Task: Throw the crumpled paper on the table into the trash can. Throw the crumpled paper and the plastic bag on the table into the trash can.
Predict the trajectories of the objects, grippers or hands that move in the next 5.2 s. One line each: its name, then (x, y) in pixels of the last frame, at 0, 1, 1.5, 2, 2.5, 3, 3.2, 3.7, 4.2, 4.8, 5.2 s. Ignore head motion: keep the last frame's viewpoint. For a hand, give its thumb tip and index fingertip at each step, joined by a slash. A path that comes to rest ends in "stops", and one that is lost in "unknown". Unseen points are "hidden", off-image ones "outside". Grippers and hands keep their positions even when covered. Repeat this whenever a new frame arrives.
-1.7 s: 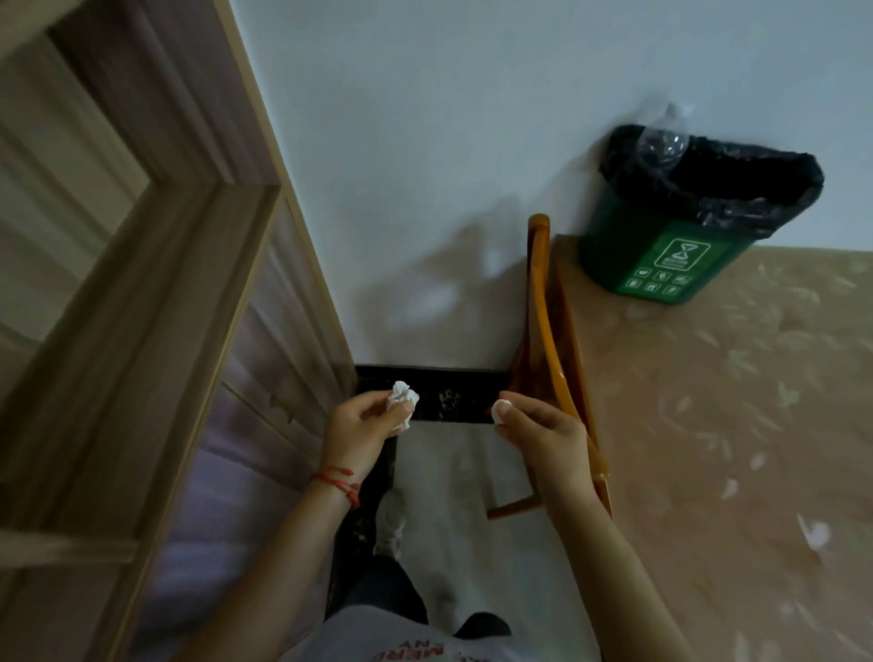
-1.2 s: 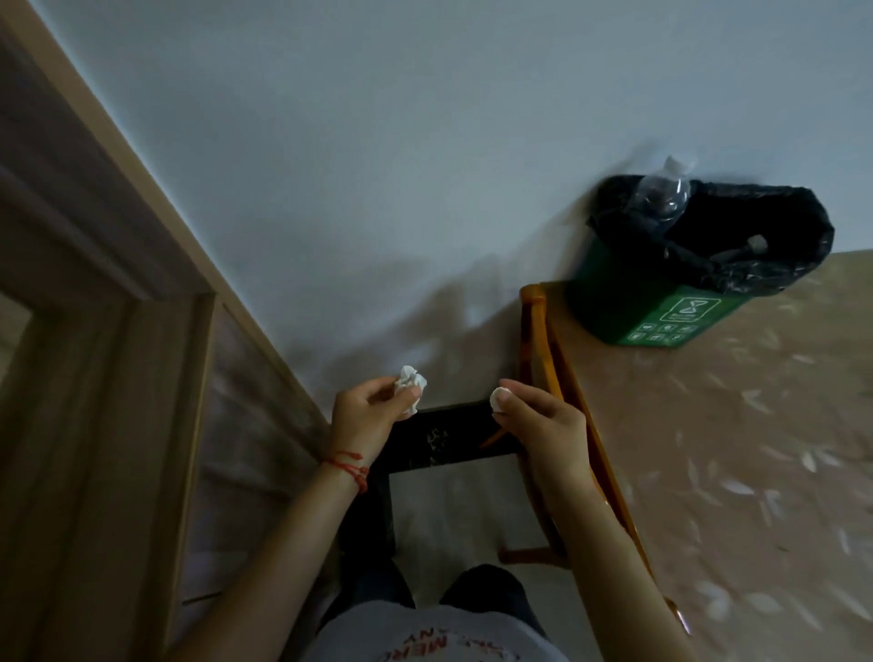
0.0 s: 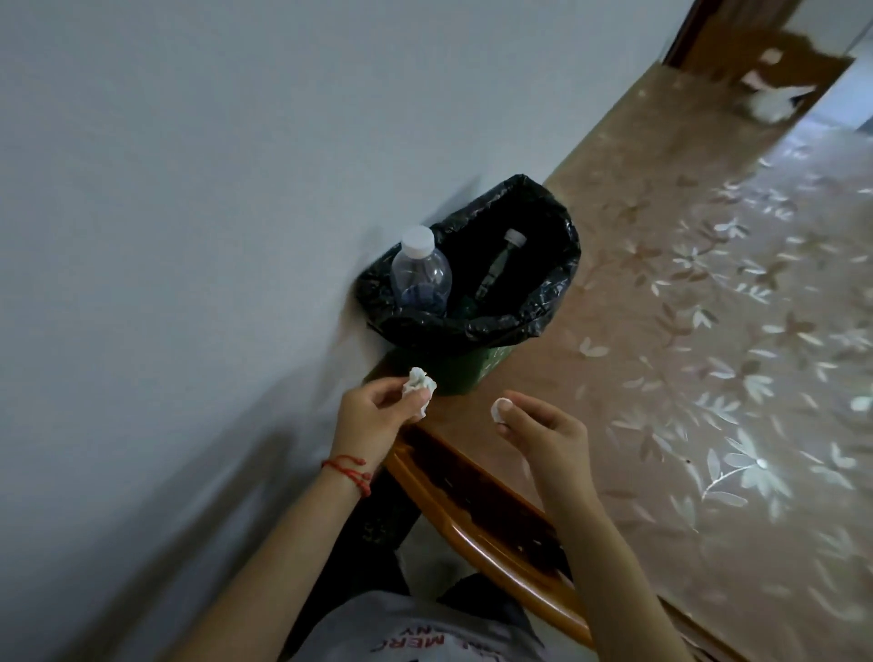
crumpled white paper: (420, 388) (430, 372) (484, 320) (509, 251) hidden hidden hidden hidden hidden hidden hidden
left hand: (431, 385)/(430, 381) (441, 370)/(441, 366) (495, 321)/(494, 316) (521, 249)/(509, 258) (513, 323)/(505, 296) (501, 439)/(500, 384) (519, 448)/(522, 396) (628, 509)/(641, 458) outside outside outside
right hand: (498, 402)/(498, 395) (525, 319)/(543, 295) (529, 417)/(548, 387) (527, 421)/(543, 387) (529, 428)/(545, 394) (568, 475)/(596, 446) (600, 508)/(634, 485) (762, 661)/(818, 660) outside outside outside

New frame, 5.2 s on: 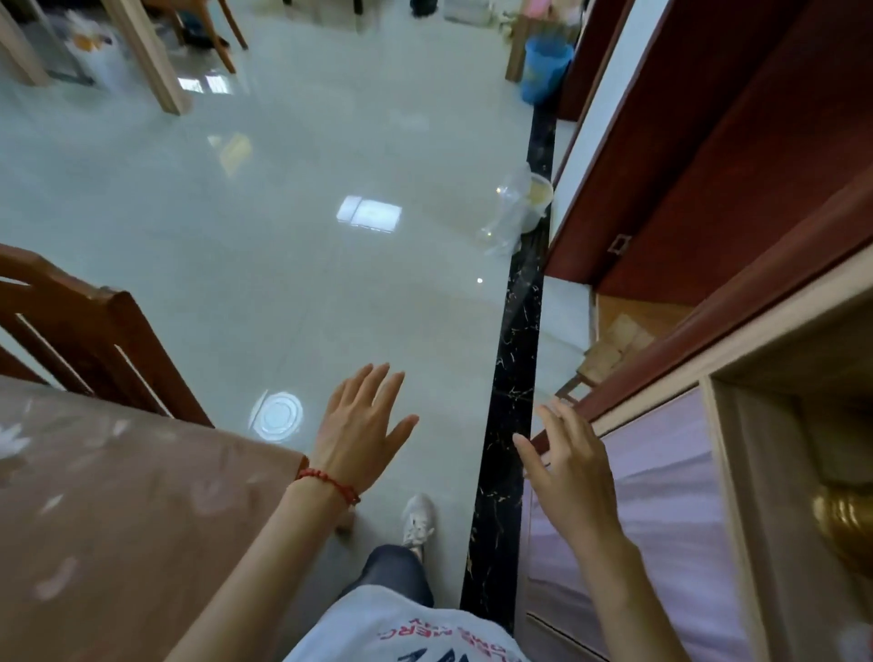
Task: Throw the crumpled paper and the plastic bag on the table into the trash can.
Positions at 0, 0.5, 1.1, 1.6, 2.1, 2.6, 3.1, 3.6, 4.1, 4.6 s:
left hand: (410, 422)/(392, 381) (413, 274)/(399, 249) (423, 116)/(399, 148) (340, 74)/(327, 115) (232, 87)/(222, 118) (109, 44)/(105, 84) outside outside outside outside
right hand: (519, 437)/(539, 406) (510, 282)/(527, 265) (503, 136)/(511, 123) (410, 90)/(413, 79) (292, 69)/(288, 58) (173, 29)/(165, 22) (48, 15)/(41, 11) outside outside outside

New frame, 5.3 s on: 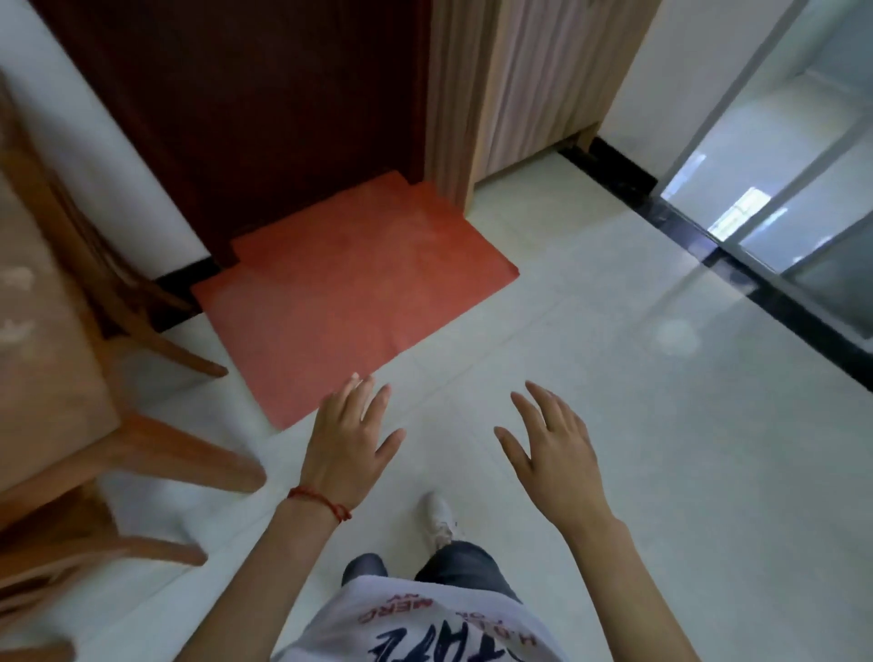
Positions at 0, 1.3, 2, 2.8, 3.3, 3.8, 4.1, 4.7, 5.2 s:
left hand: (399, 428)/(380, 401) (192, 149)/(181, 178) (133, 133)/(101, 149) (29, 204)/(34, 260) outside outside outside outside outside
right hand: (501, 430)/(519, 403) (260, 146)/(262, 128) (162, 91)/(149, 82) (36, 171)/(6, 171) outside outside outside outside outside

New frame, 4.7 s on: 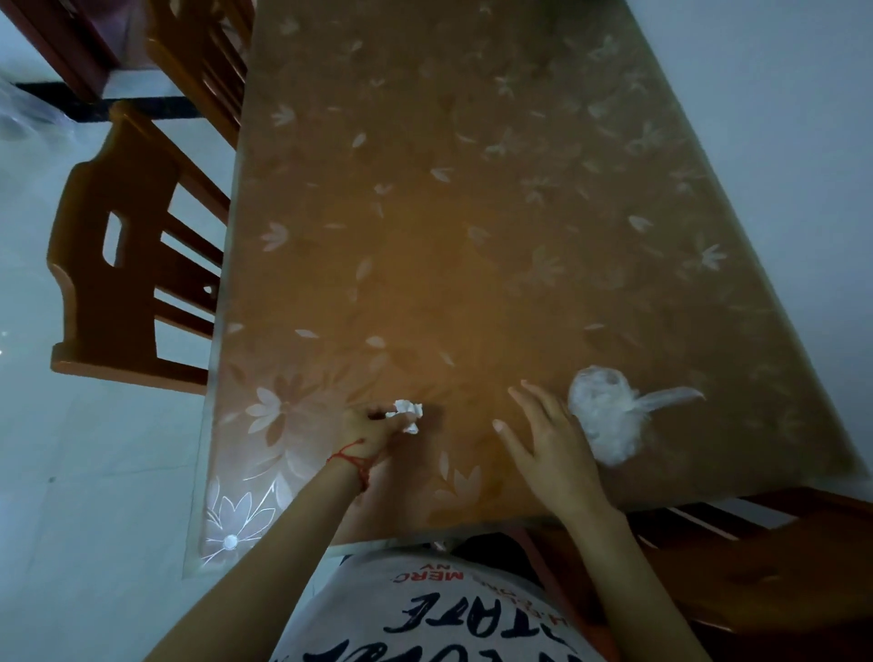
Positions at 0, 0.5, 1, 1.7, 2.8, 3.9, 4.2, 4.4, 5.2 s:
crumpled white paper: (405, 415) (487, 414) (480, 419) (442, 417) outside outside outside outside outside
translucent white plastic bag: (607, 414) (597, 411) (590, 413) (544, 397) (198, 577) outside outside outside outside
left hand: (414, 417)/(409, 413) (499, 418)/(496, 411) (491, 422)/(490, 416) (452, 420)/(450, 415) outside outside outside outside outside
right hand: (497, 419)/(507, 385) (599, 403)/(623, 374) (592, 410)/(606, 384) (551, 390)/(557, 376) (156, 600)/(149, 584) outside outside outside outside

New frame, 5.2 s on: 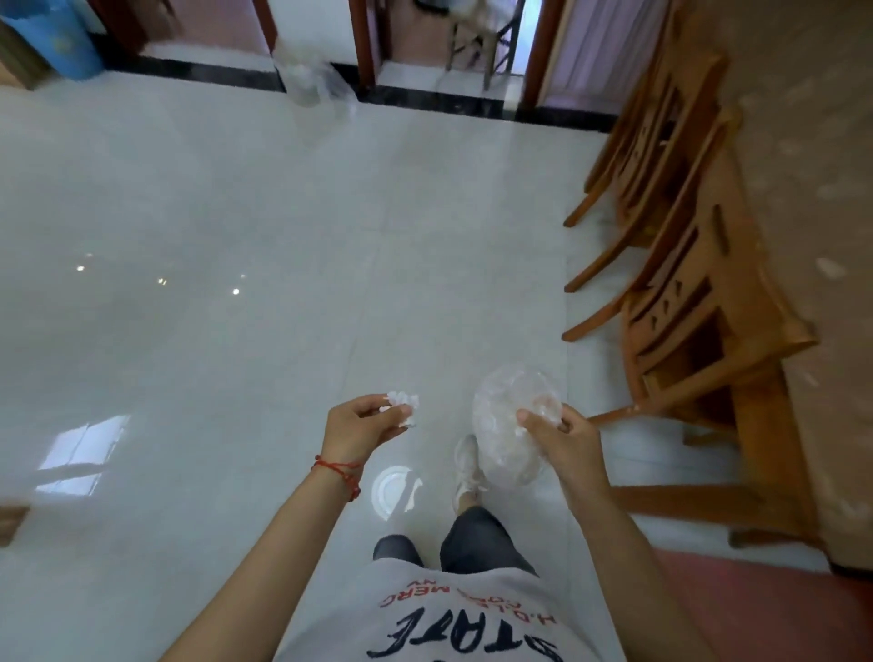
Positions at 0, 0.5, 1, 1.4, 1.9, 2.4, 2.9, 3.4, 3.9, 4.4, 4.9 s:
crumpled white paper: (402, 407) (448, 245) (444, 114) (455, 51) outside outside outside outside outside outside outside
translucent white plastic bag: (516, 423) (546, 239) (527, 113) (530, 46) outside outside outside outside outside outside outside
left hand: (410, 408)/(405, 402) (457, 235)/(451, 235) (451, 103)/(449, 101) (461, 39)/(461, 34) outside outside outside outside outside outside outside
right hand: (519, 410)/(526, 410) (549, 231)/(556, 229) (530, 106)/(540, 101) (532, 41)/(539, 36) outside outside outside outside outside outside outside

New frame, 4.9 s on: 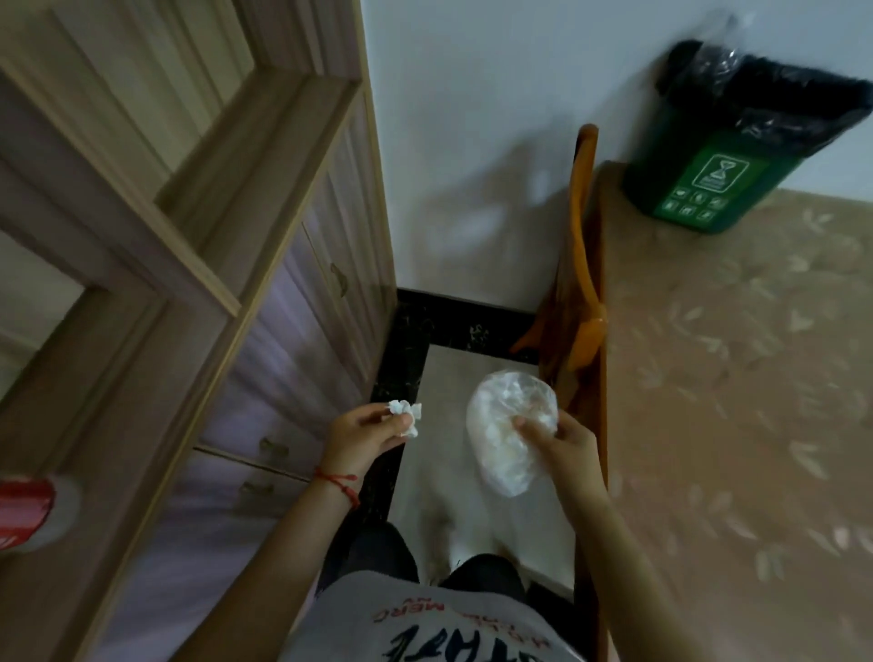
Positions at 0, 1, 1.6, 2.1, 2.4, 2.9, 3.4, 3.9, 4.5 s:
crumpled white paper: (405, 416) (435, 176) (495, 114) (579, 97) (615, 107) (722, 68) (729, 92) hidden hidden
translucent white plastic bag: (511, 430) (498, 174) (555, 110) (624, 111) (654, 136) (687, 144) (691, 157) (721, 120) (798, 62)
left hand: (408, 417)/(410, 408) (438, 171)/(441, 160) (497, 106)/(501, 99) (582, 94)/(587, 78) (619, 100)/(626, 90) (727, 64)/(729, 58) (753, 58)/(754, 62) (645, 117)/(659, 104) (634, 139)/(649, 122)
right hand: (515, 419)/(518, 411) (504, 167)/(507, 162) (562, 102)/(563, 98) (638, 102)/(641, 103) (667, 124)/(676, 132) (698, 134)/(702, 141) (704, 146)/(706, 157) (735, 110)/(738, 115) (812, 45)/(805, 69)

